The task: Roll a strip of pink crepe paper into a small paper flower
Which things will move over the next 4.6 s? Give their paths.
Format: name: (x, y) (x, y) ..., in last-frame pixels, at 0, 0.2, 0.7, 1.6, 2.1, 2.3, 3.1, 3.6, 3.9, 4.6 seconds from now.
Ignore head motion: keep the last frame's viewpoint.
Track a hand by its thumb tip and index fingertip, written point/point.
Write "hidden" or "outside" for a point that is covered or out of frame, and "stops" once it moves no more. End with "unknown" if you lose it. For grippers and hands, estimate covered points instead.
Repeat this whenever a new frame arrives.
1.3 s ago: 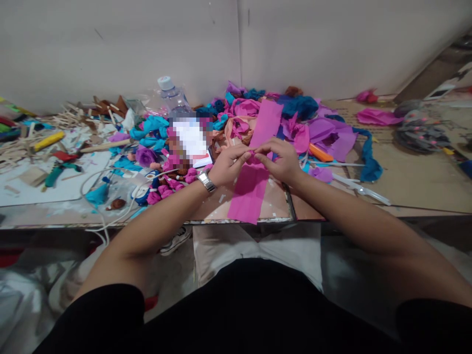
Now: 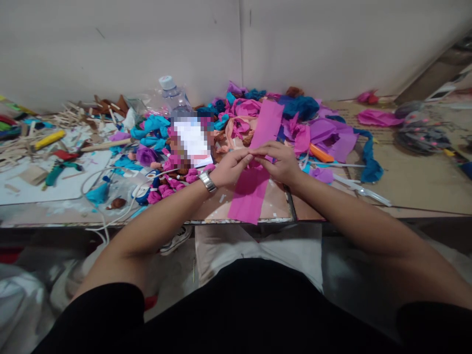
left hand: (255, 156)/(258, 161) (256, 156)/(261, 150) (251, 148)/(246, 155) (255, 154)/(250, 160) (250, 151)/(249, 150) (252, 158)/(253, 151) (254, 163)/(249, 157) (257, 166)/(250, 161) (256, 165)/(247, 162) (254, 163)/(249, 157)
right hand: (255, 159)/(250, 155) (255, 159)/(254, 156) (257, 156)/(258, 151) (259, 154)/(261, 151) (262, 151)/(264, 149) (262, 151)/(262, 150) stops

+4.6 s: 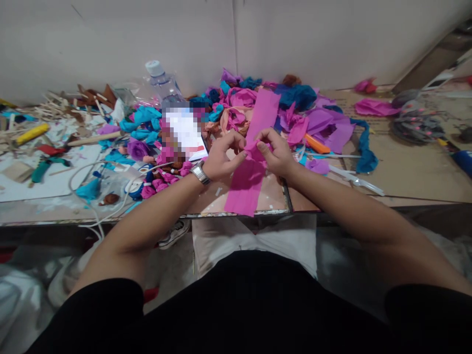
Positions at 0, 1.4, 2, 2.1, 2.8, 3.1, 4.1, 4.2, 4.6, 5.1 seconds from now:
left hand: (250, 155)/(244, 149) (248, 153)/(247, 147) (248, 145)/(245, 149) (247, 144)/(243, 150) (241, 149)/(241, 156) (241, 147)/(239, 155) (240, 154)/(242, 158) (239, 151)/(243, 154) (251, 149)/(250, 151) (249, 146)/(250, 147)
right hand: (258, 143)/(256, 143) (252, 147)/(253, 145) (255, 144)/(257, 141) (256, 142)/(258, 140) (248, 151)/(252, 148) (249, 150)/(252, 147) (251, 149)/(252, 146) (251, 150)/(251, 146) (247, 153)/(248, 149) (248, 152)/(252, 150)

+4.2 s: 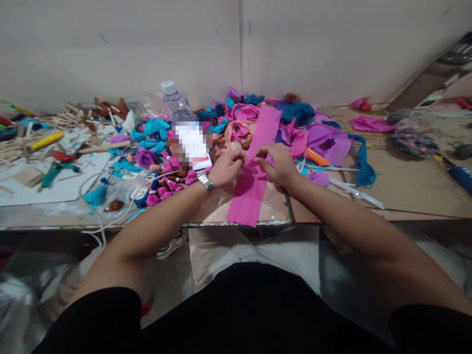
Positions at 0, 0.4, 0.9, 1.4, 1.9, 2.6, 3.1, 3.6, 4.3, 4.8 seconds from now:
left hand: (242, 162)/(246, 165) (254, 161)/(253, 162) (252, 158)/(252, 159) (254, 160)/(254, 159) (253, 160)/(255, 160) (253, 162)/(253, 162) (255, 166)/(255, 163) (253, 160)/(256, 160) (255, 162)/(255, 162) (250, 155)/(249, 154)
right hand: (254, 162)/(254, 158) (250, 165)/(251, 161) (251, 163)/(255, 162) (252, 162)/(256, 160) (253, 161)/(256, 162) (252, 162)/(258, 164) (250, 163)/(258, 163) (251, 163)/(255, 163) (253, 162)/(250, 157) (261, 153)/(260, 150)

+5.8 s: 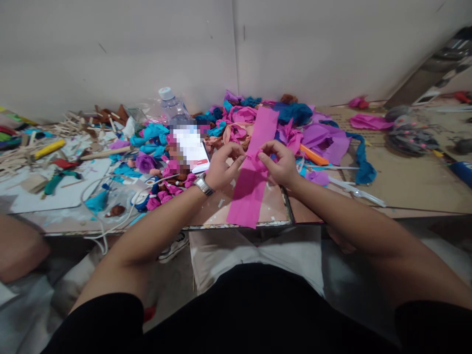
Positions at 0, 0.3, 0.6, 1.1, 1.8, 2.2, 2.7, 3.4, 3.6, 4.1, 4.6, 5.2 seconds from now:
left hand: (247, 158)/(244, 155) (247, 158)/(246, 160) (247, 158)/(244, 157) (247, 161)/(249, 160) (253, 163)/(250, 155) (251, 162)/(249, 156) (251, 161)/(251, 157) (251, 160)/(252, 158) (251, 160)/(252, 159) (253, 163)/(255, 162) (251, 160)/(247, 170) (254, 166)/(252, 164)
right hand: (258, 153)/(260, 154) (256, 155)/(258, 155) (258, 152)/(259, 152) (258, 153)/(259, 152) (250, 164)/(251, 158) (249, 165)/(252, 156) (250, 163)/(254, 163) (251, 163)/(253, 163) (250, 162)/(255, 162) (248, 164)/(256, 163) (250, 166)/(249, 158) (250, 166)/(251, 162)

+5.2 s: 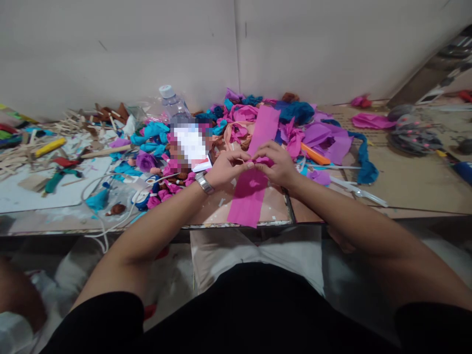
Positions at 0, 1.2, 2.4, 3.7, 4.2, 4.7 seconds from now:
left hand: (255, 165)/(253, 164) (251, 160)/(244, 168) stops
right hand: (251, 166)/(252, 161) (250, 168)/(252, 168) (247, 171)/(250, 169) (251, 172)/(246, 173) (252, 168)/(247, 168) (252, 167)/(247, 168)

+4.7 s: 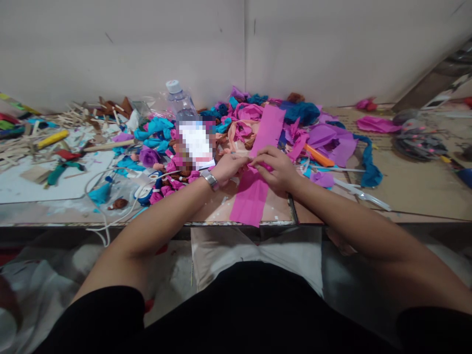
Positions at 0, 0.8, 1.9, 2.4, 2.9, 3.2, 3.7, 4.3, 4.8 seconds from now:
small pink crepe paper piece: (251, 162) (251, 161) (252, 160) (254, 159) (253, 154) (254, 149) stops
left hand: (252, 160)/(245, 168) (253, 157)/(245, 165) (253, 151)/(245, 163) (257, 150)/(249, 165) (252, 143)/(242, 159) (252, 141)/(244, 156) (252, 145)/(246, 158) (252, 146)/(248, 155) (253, 150)/(253, 150)
right hand: (256, 166)/(251, 167) (255, 165)/(255, 163) (257, 163)/(257, 162) (255, 164)/(258, 162) (258, 159)/(260, 158) (258, 157)/(259, 161) (258, 158)/(261, 163) (263, 152)/(266, 158) (262, 156)/(263, 155)

